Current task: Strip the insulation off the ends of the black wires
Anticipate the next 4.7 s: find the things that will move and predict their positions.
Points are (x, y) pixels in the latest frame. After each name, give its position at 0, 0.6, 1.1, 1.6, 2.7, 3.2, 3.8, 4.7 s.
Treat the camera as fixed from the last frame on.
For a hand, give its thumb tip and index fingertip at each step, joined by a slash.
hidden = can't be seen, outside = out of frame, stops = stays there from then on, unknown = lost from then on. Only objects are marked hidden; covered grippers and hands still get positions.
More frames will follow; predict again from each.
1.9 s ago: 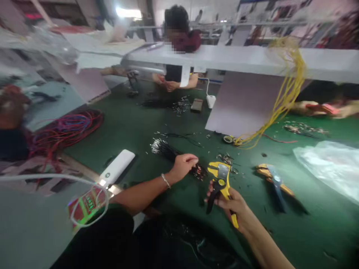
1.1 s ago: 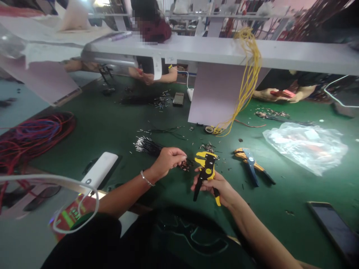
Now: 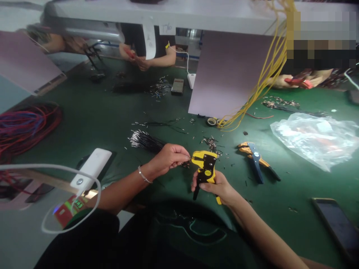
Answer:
yellow and black wire stripper: (207, 173) (207, 174) (206, 176) (206, 176) (208, 176) (207, 175) (209, 171) (220, 165)
right hand: (199, 185)/(195, 177) (197, 184)/(194, 177) (197, 194)/(192, 178) (194, 191)/(194, 186) (191, 184)/(195, 185) (191, 182)/(196, 183) (195, 179)/(197, 178) (209, 170)/(207, 166)

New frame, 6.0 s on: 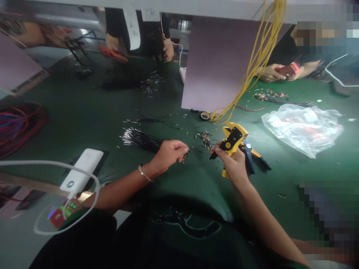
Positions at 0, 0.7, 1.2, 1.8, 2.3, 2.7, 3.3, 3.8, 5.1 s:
yellow and black wire stripper: (229, 146) (209, 152) (209, 152) (208, 153) (207, 153) (207, 154) (208, 155) (207, 154) (215, 148)
single thin black wire: (189, 149) (194, 146) (196, 150) (199, 152) (200, 153) (199, 153) (199, 153) (199, 152) (195, 146)
left hand: (187, 149)/(188, 152) (194, 145)/(193, 145) (197, 150)/(196, 151) (200, 155)/(200, 154) (199, 157)/(200, 155) (201, 157)/(201, 156) (200, 157)/(201, 155) (200, 156)/(201, 155) (195, 147)/(195, 145)
right hand: (214, 147)/(216, 145) (201, 163)/(200, 154) (202, 164)/(199, 155) (201, 165)/(201, 162) (201, 164)/(202, 164) (200, 162)/(201, 163) (199, 160)/(200, 163) (197, 158)/(199, 163) (202, 155)/(203, 155)

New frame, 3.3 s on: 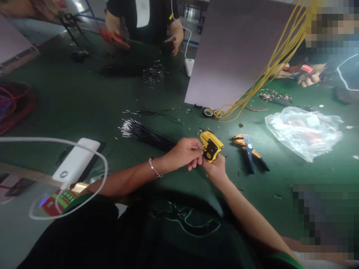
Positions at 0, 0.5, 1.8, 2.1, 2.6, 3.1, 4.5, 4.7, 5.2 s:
yellow and black wire stripper: (210, 152) (209, 151) (219, 147) (214, 153) (205, 162) stops
single thin black wire: (203, 150) (202, 150) (199, 142) (191, 141) (188, 144) (188, 148) stops
left hand: (203, 154)/(204, 153) (203, 153)/(204, 152) (199, 143)/(198, 141) (191, 140)/(191, 140) (188, 143)/(187, 145) (188, 147)/(188, 148) stops
right hand: (200, 157)/(201, 161) (199, 155)/(200, 161) (204, 152)/(206, 152) (200, 161)/(201, 158) (196, 176)/(191, 170) (193, 177)/(189, 173) (190, 175)/(192, 175) (190, 175)/(192, 176) (192, 173)/(195, 176)

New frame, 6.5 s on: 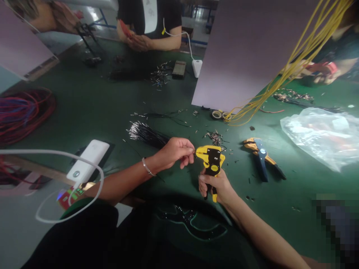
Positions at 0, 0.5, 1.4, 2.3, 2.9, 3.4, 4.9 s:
yellow and black wire stripper: (213, 167) (217, 165) (219, 162) (217, 163) (217, 164) (217, 163) (215, 161)
single thin black wire: (194, 151) (193, 149) (209, 159) (207, 160) (207, 161) (207, 161) (205, 158)
left hand: (194, 150)/(194, 152) (194, 148)/(193, 150) (210, 160)/(209, 158) (208, 162)/(209, 164) (206, 164)/(208, 165) (206, 165)/(207, 164) (207, 162)/(206, 160)
right hand: (199, 177)/(204, 181) (202, 174)/(202, 171) (206, 175)/(205, 174) (204, 174)/(204, 175) (200, 169)/(204, 175) (202, 170)/(204, 175) (200, 162)/(201, 171)

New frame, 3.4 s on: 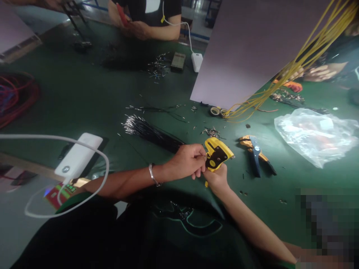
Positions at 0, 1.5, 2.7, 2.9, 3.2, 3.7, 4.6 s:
yellow and black wire stripper: (215, 159) (213, 157) (214, 150) (217, 150) stops
single thin black wire: (205, 157) (204, 154) (202, 151) (199, 146) (196, 142) (191, 136) (198, 133)
left hand: (205, 160)/(206, 160) (206, 158)/(205, 156) (203, 151)/(202, 152) (200, 148)/(199, 147) (196, 143)/(196, 144) (190, 138)/(191, 136) (197, 134)/(197, 136)
right hand: (200, 166)/(202, 171) (198, 158)/(199, 167) (200, 152)/(200, 161) (201, 152)/(201, 158) (203, 152)/(202, 156) stops

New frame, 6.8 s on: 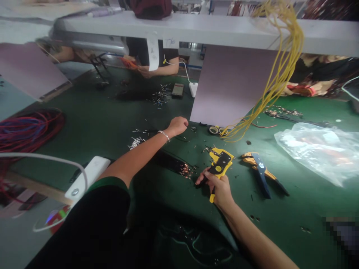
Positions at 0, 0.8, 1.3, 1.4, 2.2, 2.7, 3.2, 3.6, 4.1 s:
single thin black wire: (187, 126) (191, 127) (192, 128) (192, 128) (174, 107) (168, 106) (180, 116) (194, 127) hidden
left hand: (186, 128)/(189, 127) (189, 128)/(192, 127) (190, 130)/(192, 129) (190, 130)/(192, 130) (175, 108)/(174, 107) (168, 104)/(166, 103) (181, 115)/(179, 114) (192, 128)/(194, 127) (179, 124)/(181, 122)

